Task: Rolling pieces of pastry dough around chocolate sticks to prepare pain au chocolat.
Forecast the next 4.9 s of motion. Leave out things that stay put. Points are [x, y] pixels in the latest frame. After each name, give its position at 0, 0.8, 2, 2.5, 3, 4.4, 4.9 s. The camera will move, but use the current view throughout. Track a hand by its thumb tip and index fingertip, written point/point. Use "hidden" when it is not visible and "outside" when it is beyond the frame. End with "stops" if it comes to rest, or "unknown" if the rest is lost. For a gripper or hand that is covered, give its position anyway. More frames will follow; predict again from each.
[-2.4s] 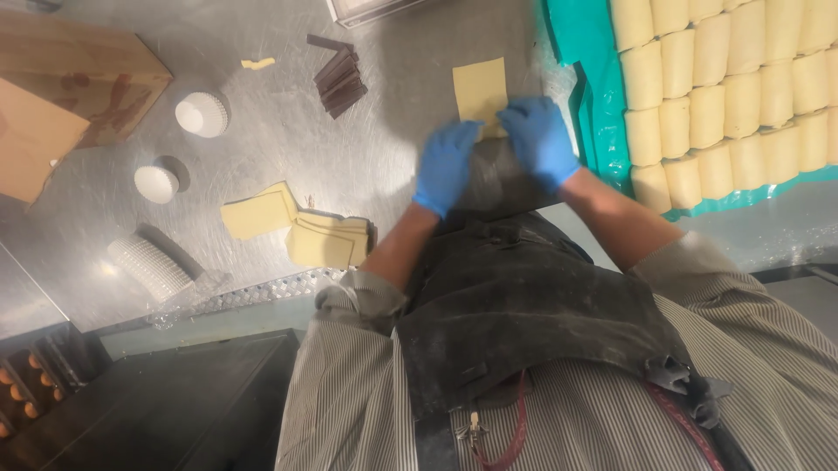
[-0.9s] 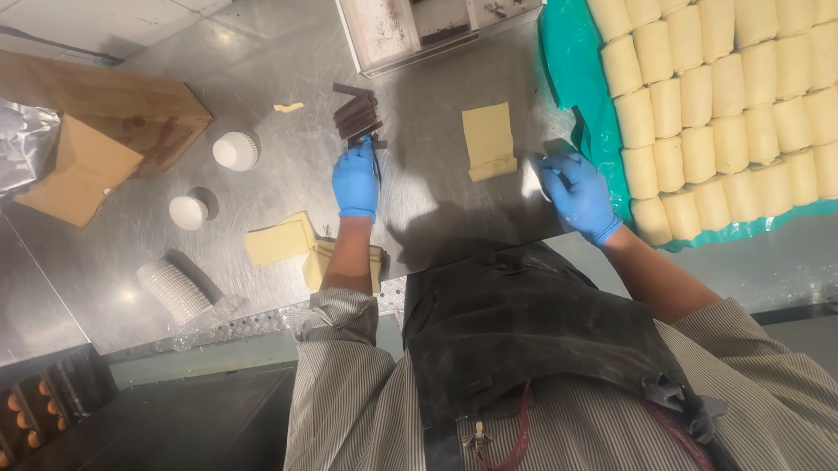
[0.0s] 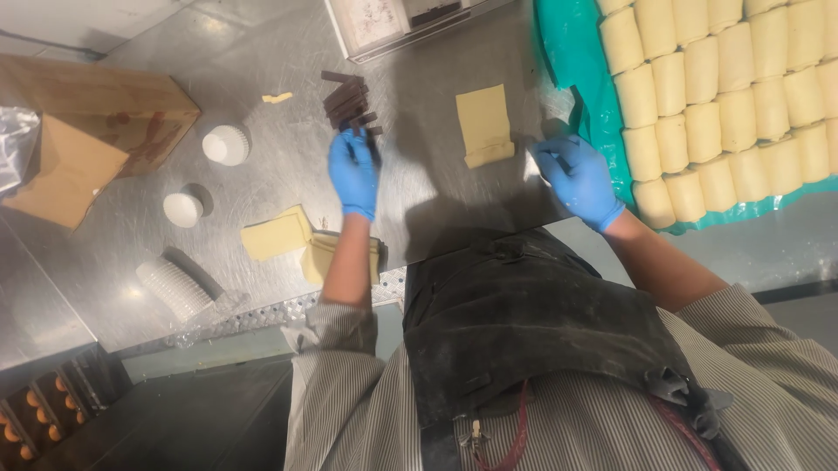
dark chocolate stick: [365, 133] [489, 149] hidden hidden hidden hidden hidden
left hand: [358, 133]/[363, 138] [483, 161]/[489, 138] [490, 169]/[497, 147] [486, 154]/[490, 133] [478, 139]/[482, 127] [460, 159]/[438, 125] [469, 153]/[446, 120]
right hand: [540, 154]/[537, 150] [495, 143]/[494, 143] [496, 142]/[500, 136] [495, 147]/[499, 130] [494, 135]/[493, 122] unknown

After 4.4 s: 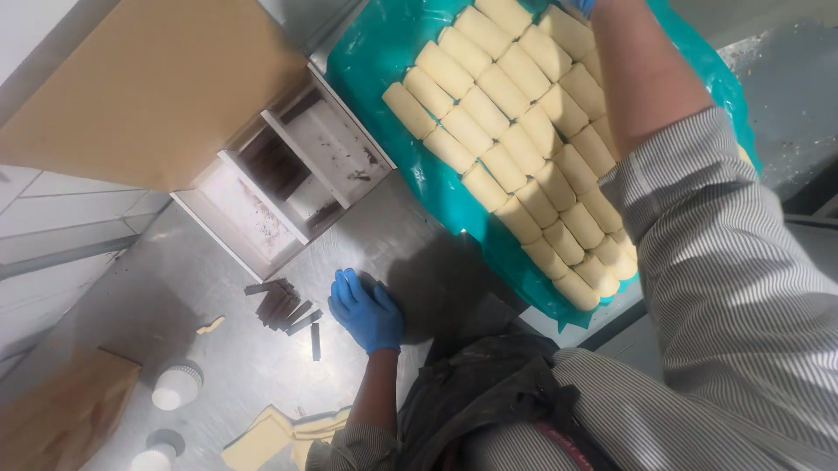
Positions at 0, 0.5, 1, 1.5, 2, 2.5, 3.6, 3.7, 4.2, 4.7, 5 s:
pale yellow dough piece: [255, 444] [255, 444] [255, 444] [255, 444] [275, 419] [361, 325] [398, 324] [398, 321] [415, 267] [382, 277] [383, 276]
pale yellow dough piece: [278, 419] [278, 419] [276, 418] [275, 417] [274, 417] [351, 345] [353, 357] [317, 361] [224, 377] stops
dark chocolate stick: [316, 341] [316, 341] [316, 341] [316, 341] [316, 341] [316, 341] [316, 341] [316, 341] [324, 300] [389, 291] [415, 284]
left hand: [379, 288]/[350, 271] [386, 279]/[356, 262] [383, 272]/[353, 252] [257, 388]/[237, 379] [256, 443]/[249, 435] [349, 371]/[354, 341] [349, 354]/[347, 340] [294, 366]/[294, 359] [322, 319]/[302, 320] [376, 304]/[378, 300] [407, 300]/[405, 292]

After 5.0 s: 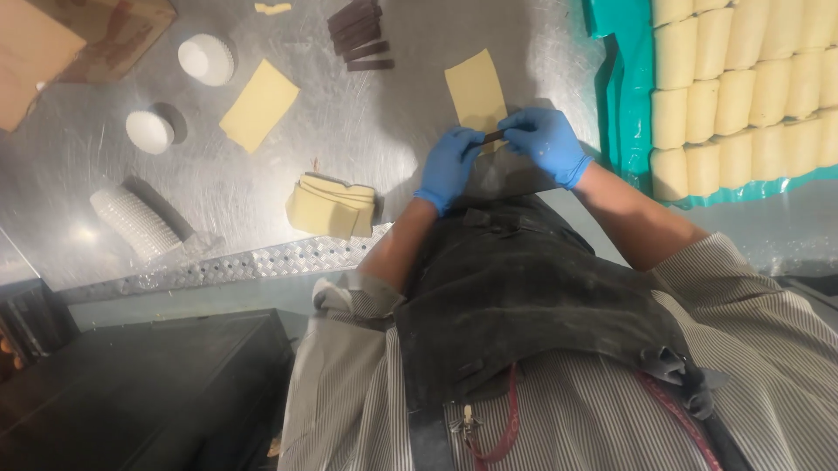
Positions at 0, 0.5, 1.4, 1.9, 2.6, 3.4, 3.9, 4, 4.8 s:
dark chocolate stick: [371, 64] [371, 64] [371, 64] [372, 80] [480, 138] hidden hidden hidden hidden
left hand: [480, 146]/[482, 136] [476, 141]/[473, 138] [489, 175]/[487, 140] [371, 105]/[372, 74] [474, 138]/[475, 142] [474, 150]/[478, 135] [475, 145]/[480, 122] [476, 145]/[479, 126] [471, 137]/[475, 116]
right hand: [507, 133]/[504, 127] [499, 134]/[499, 128] [491, 130]/[499, 130] [513, 163]/[508, 135] [490, 136]/[484, 131] [485, 148]/[483, 136] [483, 144]/[484, 125] [488, 141]/[486, 126] [486, 132]/[481, 116]

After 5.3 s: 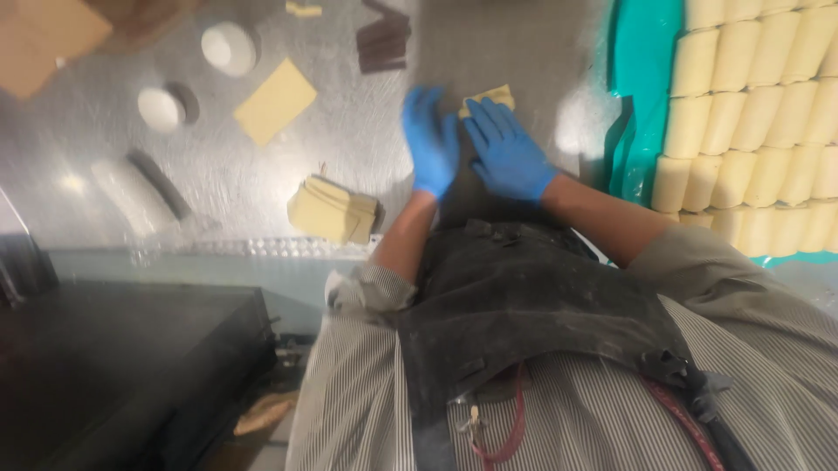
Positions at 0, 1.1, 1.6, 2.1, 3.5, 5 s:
pale yellow dough piece: [275, 102] [275, 102] [275, 102] [275, 102] [457, 150] [486, 102]
left hand: [451, 118]/[449, 97] [483, 97]/[472, 61] [491, 100]/[478, 59] [497, 98]/[486, 55] [442, 128]/[445, 121] [488, 187]/[483, 145]

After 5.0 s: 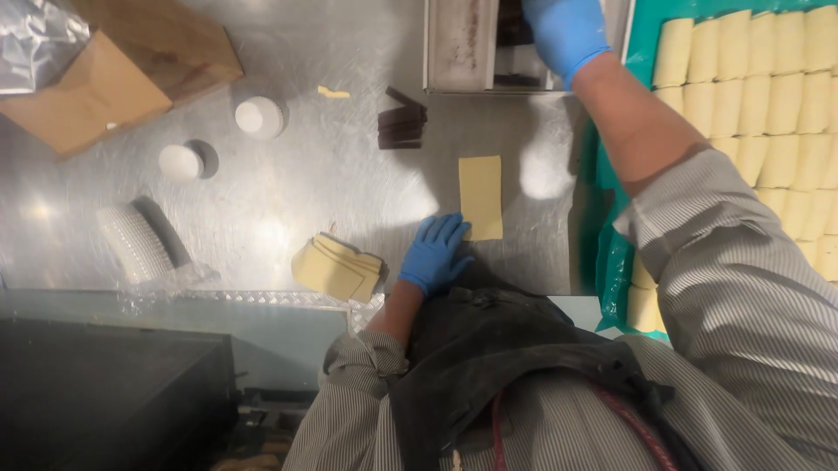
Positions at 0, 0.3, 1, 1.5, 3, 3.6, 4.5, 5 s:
left hand: [471, 258]/[467, 221] [463, 245]/[460, 212] [456, 220]/[456, 217] [457, 224]/[449, 222] [481, 267]/[485, 230] [436, 249]/[430, 214] [461, 214]/[463, 212] [472, 233]/[471, 213]

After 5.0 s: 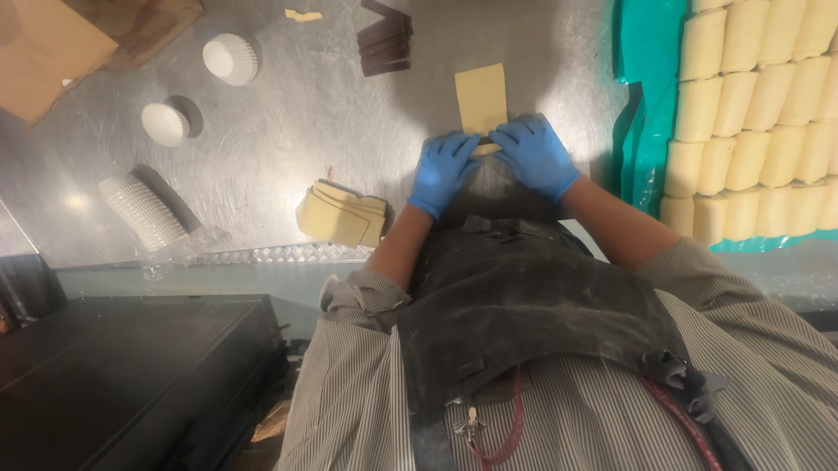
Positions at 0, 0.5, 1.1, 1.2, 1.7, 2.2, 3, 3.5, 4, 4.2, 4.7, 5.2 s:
pale yellow dough piece: [482, 106] [479, 98] [477, 102] [474, 103] [480, 94] [484, 82] outside hidden hidden hidden hidden hidden
pale yellow dough piece: hidden hidden [322, 225] [322, 225] [322, 225] [322, 225] [322, 225] [322, 225] [322, 225] [322, 225] [322, 225] [307, 209]
left hand: [482, 159]/[479, 135] [473, 144]/[478, 121] [471, 137]/[472, 118] [469, 135]/[469, 120] [474, 125]/[479, 99] [436, 94]/[435, 77] [496, 119]/[479, 72] [502, 124]/[486, 71] [515, 112]/[511, 54] [502, 102]/[493, 41] [279, 189]/[248, 180] [285, 205]/[275, 201]
right hand: [490, 153]/[495, 135] [487, 134]/[495, 131] [490, 131]/[489, 117] [488, 132]/[490, 118] [482, 126]/[483, 106] [463, 124]/[461, 77] outside unknown

